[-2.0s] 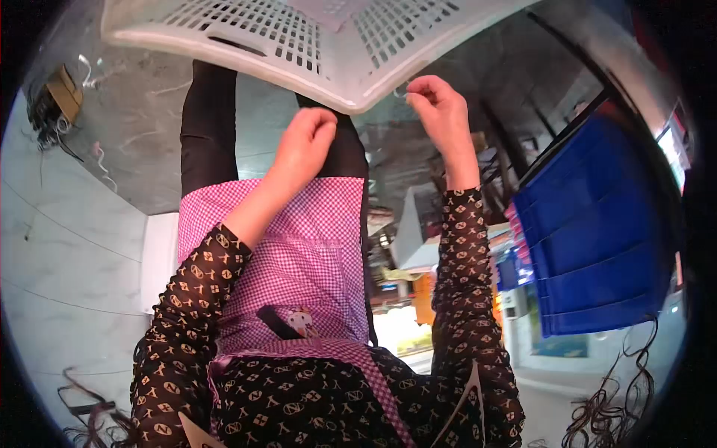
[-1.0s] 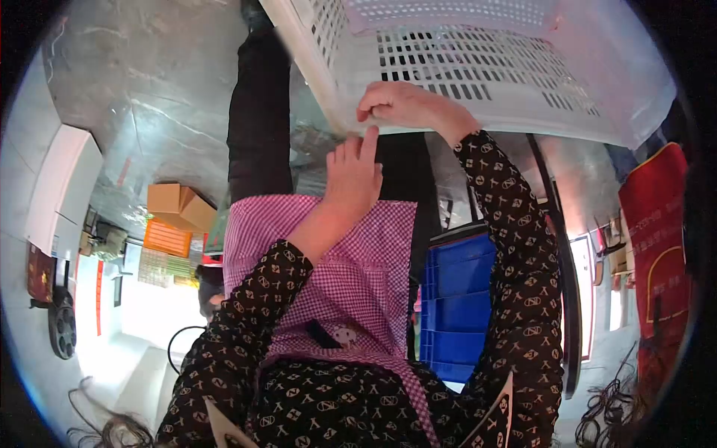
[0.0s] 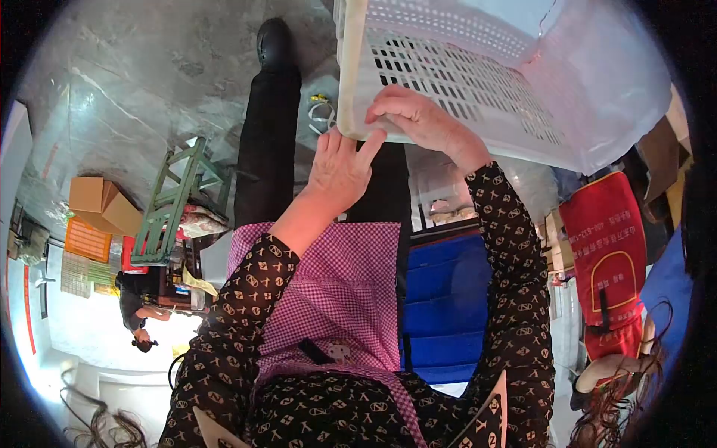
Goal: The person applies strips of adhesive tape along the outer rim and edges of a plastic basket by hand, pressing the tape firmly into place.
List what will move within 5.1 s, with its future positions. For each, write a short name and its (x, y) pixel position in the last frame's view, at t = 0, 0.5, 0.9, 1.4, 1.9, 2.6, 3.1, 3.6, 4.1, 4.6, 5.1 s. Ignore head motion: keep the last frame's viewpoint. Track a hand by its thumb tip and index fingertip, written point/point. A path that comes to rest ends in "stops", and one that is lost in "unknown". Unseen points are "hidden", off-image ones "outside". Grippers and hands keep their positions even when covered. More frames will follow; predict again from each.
white slotted plastic basket: (499, 73) (497, 74) (495, 71) (493, 72) (491, 73) (487, 73) (486, 74) stops

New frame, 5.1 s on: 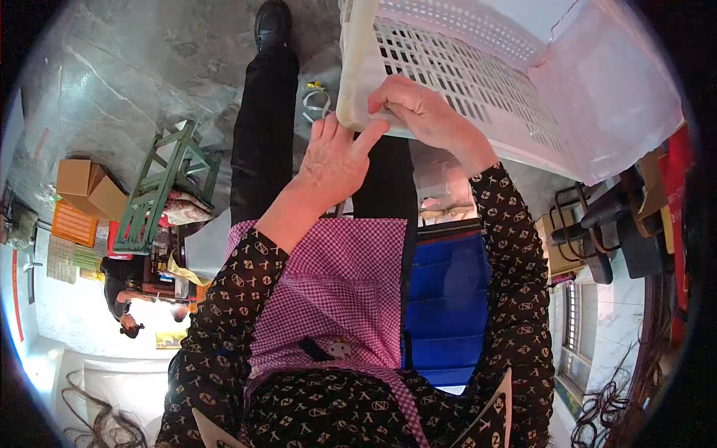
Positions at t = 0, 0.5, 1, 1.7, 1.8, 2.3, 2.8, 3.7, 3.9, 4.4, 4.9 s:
right hand: (389, 106)/(376, 109) (388, 110)/(381, 113) (387, 112)/(376, 112) (389, 107)/(379, 109) (389, 106)/(376, 108) (390, 113)/(377, 112) (393, 112)/(380, 113) (400, 112)/(382, 113) (400, 111)/(384, 111) (382, 115)/(374, 111) (373, 109)/(372, 106)

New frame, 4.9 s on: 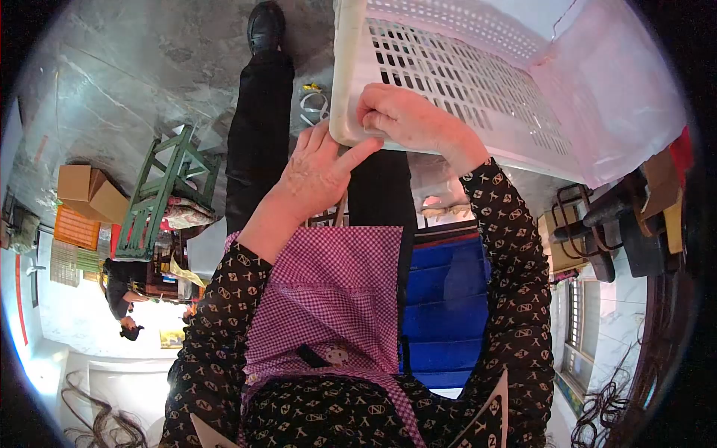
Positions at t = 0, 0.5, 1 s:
left hand: (344, 164)/(379, 143) (342, 163)/(377, 143) (337, 163)/(362, 130)
right hand: (368, 120)/(367, 117) (376, 113)/(374, 113) (386, 116)/(376, 118)

